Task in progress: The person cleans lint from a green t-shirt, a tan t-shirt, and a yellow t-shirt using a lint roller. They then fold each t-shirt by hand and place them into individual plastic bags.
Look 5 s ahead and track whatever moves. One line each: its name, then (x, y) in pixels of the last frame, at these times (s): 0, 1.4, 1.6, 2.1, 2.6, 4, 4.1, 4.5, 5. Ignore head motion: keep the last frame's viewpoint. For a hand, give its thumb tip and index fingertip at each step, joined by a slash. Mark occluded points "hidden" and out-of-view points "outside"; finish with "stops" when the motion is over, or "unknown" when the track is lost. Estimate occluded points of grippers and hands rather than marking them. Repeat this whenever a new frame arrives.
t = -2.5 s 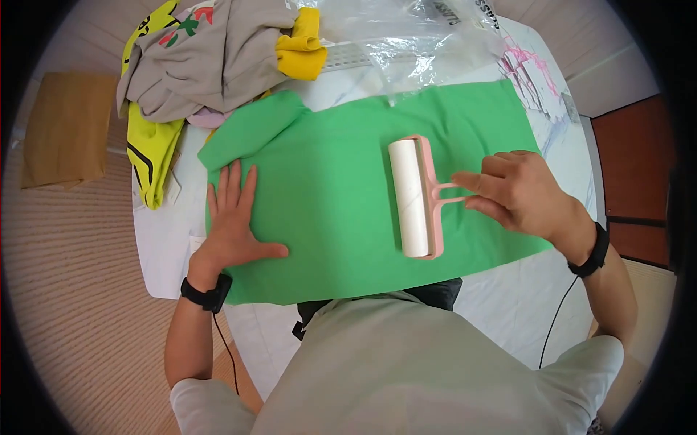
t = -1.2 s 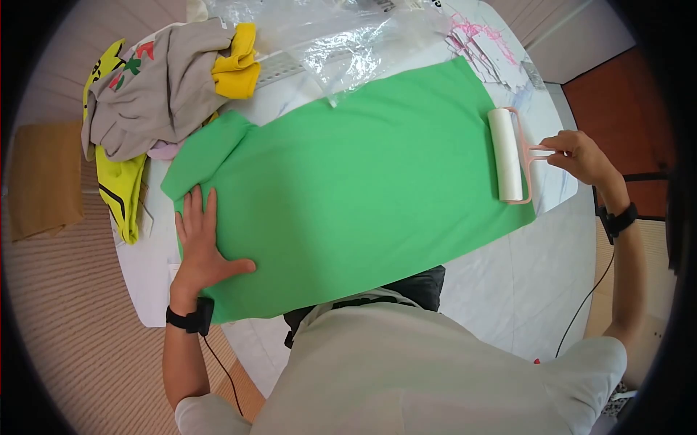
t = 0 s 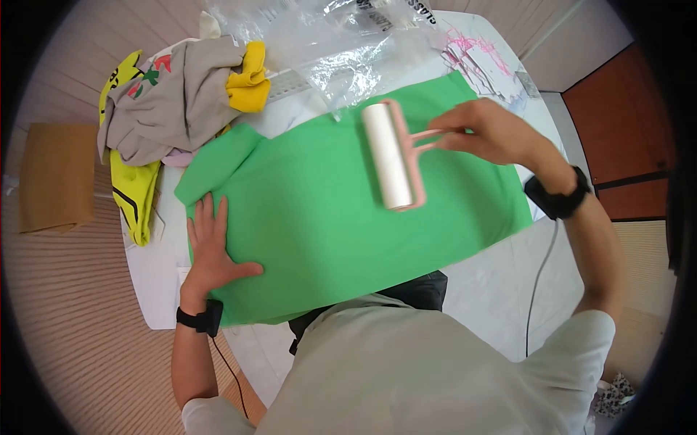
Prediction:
green t-shirt: (348, 212) (338, 204) (337, 206) (305, 226) (291, 253) (274, 255) (284, 252) (282, 249) (292, 251)
pink lint roller: (396, 153) (465, 112) (442, 116) (376, 184) (279, 194) (307, 186) (306, 186) (314, 184) (221, 254)
left hand: (257, 271)/(220, 198) (258, 285)/(218, 213) (258, 285)/(218, 217) (288, 308)/(239, 246) (283, 307)/(226, 264) (185, 210)/(166, 200) (228, 245)/(211, 226) (267, 281)/(241, 237) (293, 313)/(253, 294)
right hand: (447, 143)/(437, 132) (503, 112)/(497, 107) (482, 113)/(478, 109) (430, 166)/(413, 155) (318, 179)/(306, 167) (356, 183)/(343, 167) (354, 181)/(342, 165) (361, 176)/(348, 159) (250, 236)/(232, 225)

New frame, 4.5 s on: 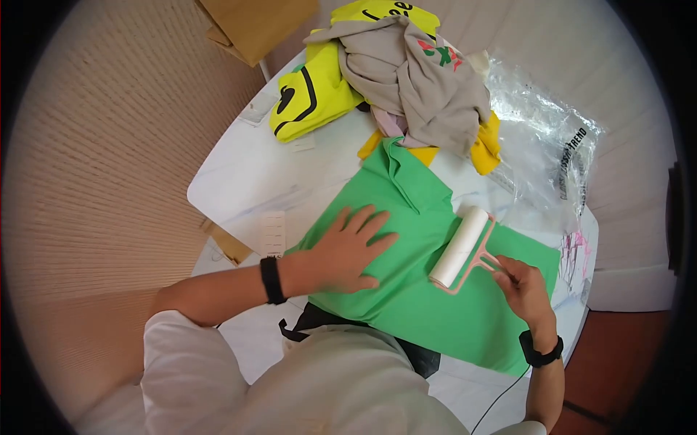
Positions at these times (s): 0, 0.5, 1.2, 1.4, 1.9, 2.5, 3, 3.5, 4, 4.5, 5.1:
green t-shirt: (416, 272) (423, 280) (419, 279) (416, 278) (421, 271) (431, 278) (452, 286) (459, 285) (457, 283) (459, 282) (465, 285)
pink lint roller: (466, 251) (398, 241) (387, 200) (345, 225) (431, 176) (496, 246) (563, 276) (590, 303) (608, 284) (599, 232) (595, 241)
left hand: (372, 280)/(392, 234) (372, 319)/(354, 280) (369, 319)/(344, 289) (367, 318)/(346, 287) (367, 320)/(343, 290) (355, 300)/(348, 278) (358, 276)/(363, 228) (348, 229)/(342, 182) (346, 217)/(337, 174) (354, 224)/(339, 178) (362, 191)/(348, 167)
right hand: (499, 275)/(500, 259) (445, 257)/(438, 237) (442, 203)/(431, 186) (387, 217)/(382, 202) (474, 182)/(468, 166) (523, 261)/(521, 249) (573, 300)/(568, 295) (583, 322)/(577, 321) (601, 302)/(594, 302) (600, 238)/(593, 244) (550, 271)/(557, 260)

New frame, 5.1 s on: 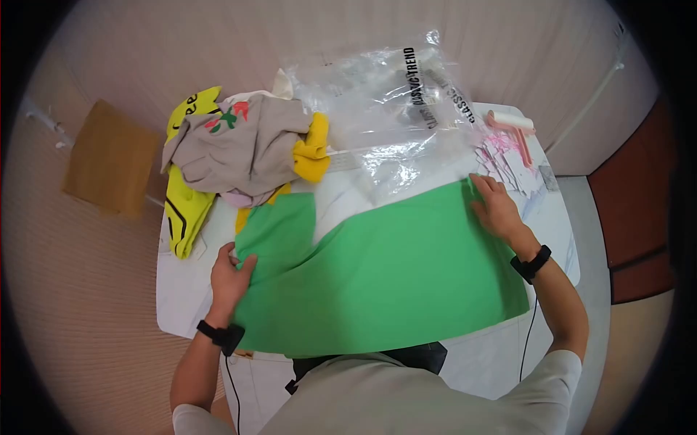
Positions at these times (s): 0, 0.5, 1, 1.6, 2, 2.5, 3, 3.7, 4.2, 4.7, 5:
green t-shirt: (376, 281) (337, 291) (330, 195) (342, 225) (347, 226) (339, 225) (336, 235) (304, 260) (307, 236) (309, 234) (302, 238)
left hand: (251, 259)/(233, 247) (188, 273)/(188, 270) (160, 85)/(151, 80) (291, 303)/(272, 249) (288, 290)/(269, 236) (266, 359)/(234, 351) (283, 366)/(281, 354) (204, 355)/(232, 347) (244, 319)/(219, 298) (239, 328)/(219, 309) (244, 333)/(218, 308)
right hand: (477, 200)/(476, 184) (525, 215)/(526, 215) (496, 62)/(487, 44) (445, 288)/(451, 249) (458, 284)/(463, 245) (450, 327)/(449, 323) (344, 384)/(340, 360) (311, 347)/(306, 350) (315, 329)/(316, 303) (313, 343)/(305, 315) (311, 350)/(298, 315)

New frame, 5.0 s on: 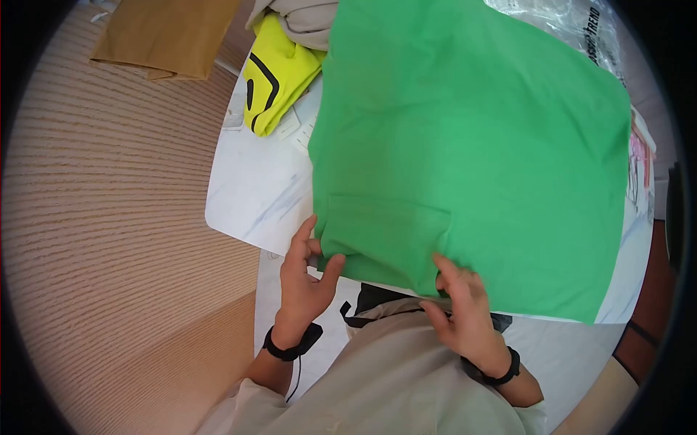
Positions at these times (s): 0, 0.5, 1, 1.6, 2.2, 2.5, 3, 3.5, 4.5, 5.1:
green t-shirt: (468, 150) (469, 156) (468, 152) (468, 154) (467, 155) (468, 157) (479, 160) (494, 169) (505, 134) (502, 132)
left hand: (339, 256)/(311, 215) (331, 241)/(321, 207) (333, 201)/(320, 165) (342, 257)/(302, 209) (333, 268)/(330, 248) (331, 272)/(333, 257) (361, 285)/(380, 256) (326, 280)/(338, 277) (348, 126)/(349, 126) (352, 142)/(344, 133)
right hand: (428, 300)/(438, 255) (444, 272)/(456, 227) (446, 231)/(455, 201) (436, 275)/(455, 226) (441, 287)/(436, 269) (442, 291)/(439, 268) (468, 321)/(471, 276) (582, 323)/(584, 311) (631, 203)/(629, 198) (617, 221)/(616, 215)

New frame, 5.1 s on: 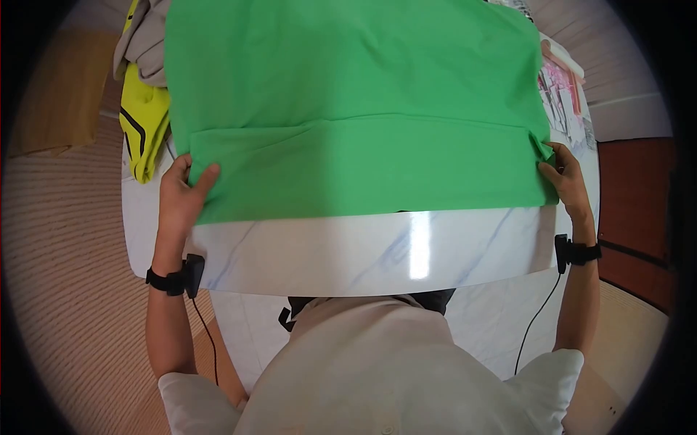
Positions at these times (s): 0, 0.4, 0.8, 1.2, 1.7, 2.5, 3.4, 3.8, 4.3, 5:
green t-shirt: (359, 103) (373, 98) (373, 98) (343, 99) (339, 98) (353, 175) (360, 165) (364, 164) (359, 175) (346, 186)
left hand: (213, 166)/(207, 157) (207, 161)/(205, 155) (207, 165)/(193, 150) (204, 197)/(173, 182) (208, 193)/(190, 200) (225, 274)/(212, 272) outside outside outside outside
right hand: (543, 158)/(541, 151) (550, 149)/(549, 167) (550, 155)/(556, 166) (551, 173)/(551, 177) (548, 167)/(543, 165) (552, 238)/(553, 239) outside outside outside outside

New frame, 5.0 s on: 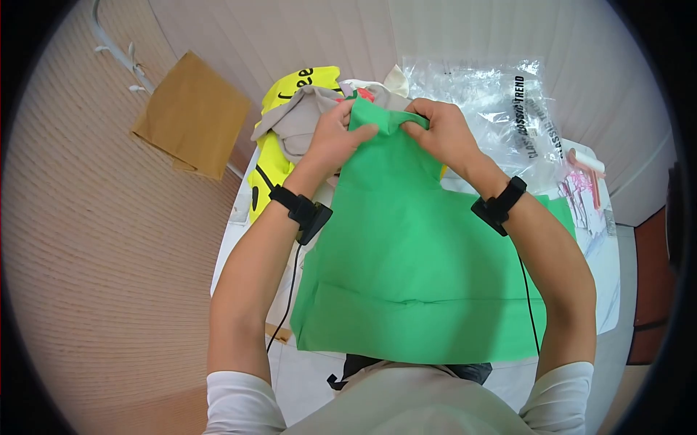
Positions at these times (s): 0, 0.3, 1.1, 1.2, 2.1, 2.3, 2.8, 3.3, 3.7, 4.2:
green t-shirt: (427, 266) (428, 279) (424, 279) (425, 280) (418, 283) (419, 283) (426, 282) (429, 283) (433, 284) (430, 300)
left hand: (376, 127)/(374, 110) (346, 193)/(347, 184) (349, 198)/(338, 195) (349, 198)/(339, 200) (343, 191)/(327, 196) (347, 208)/(332, 209) (346, 195)/(333, 196) (357, 217)/(328, 194) (367, 285)/(346, 236) (348, 243)/(344, 216)
right hand: (407, 127)/(410, 121) (399, 208)/(391, 194) (437, 217)/(435, 199) (436, 214)/(435, 195) (409, 256)/(409, 246) (431, 218)/(430, 206) (432, 207)/(437, 201) (463, 229)/(468, 206) (471, 259)/(473, 226) (445, 256)/(442, 237)

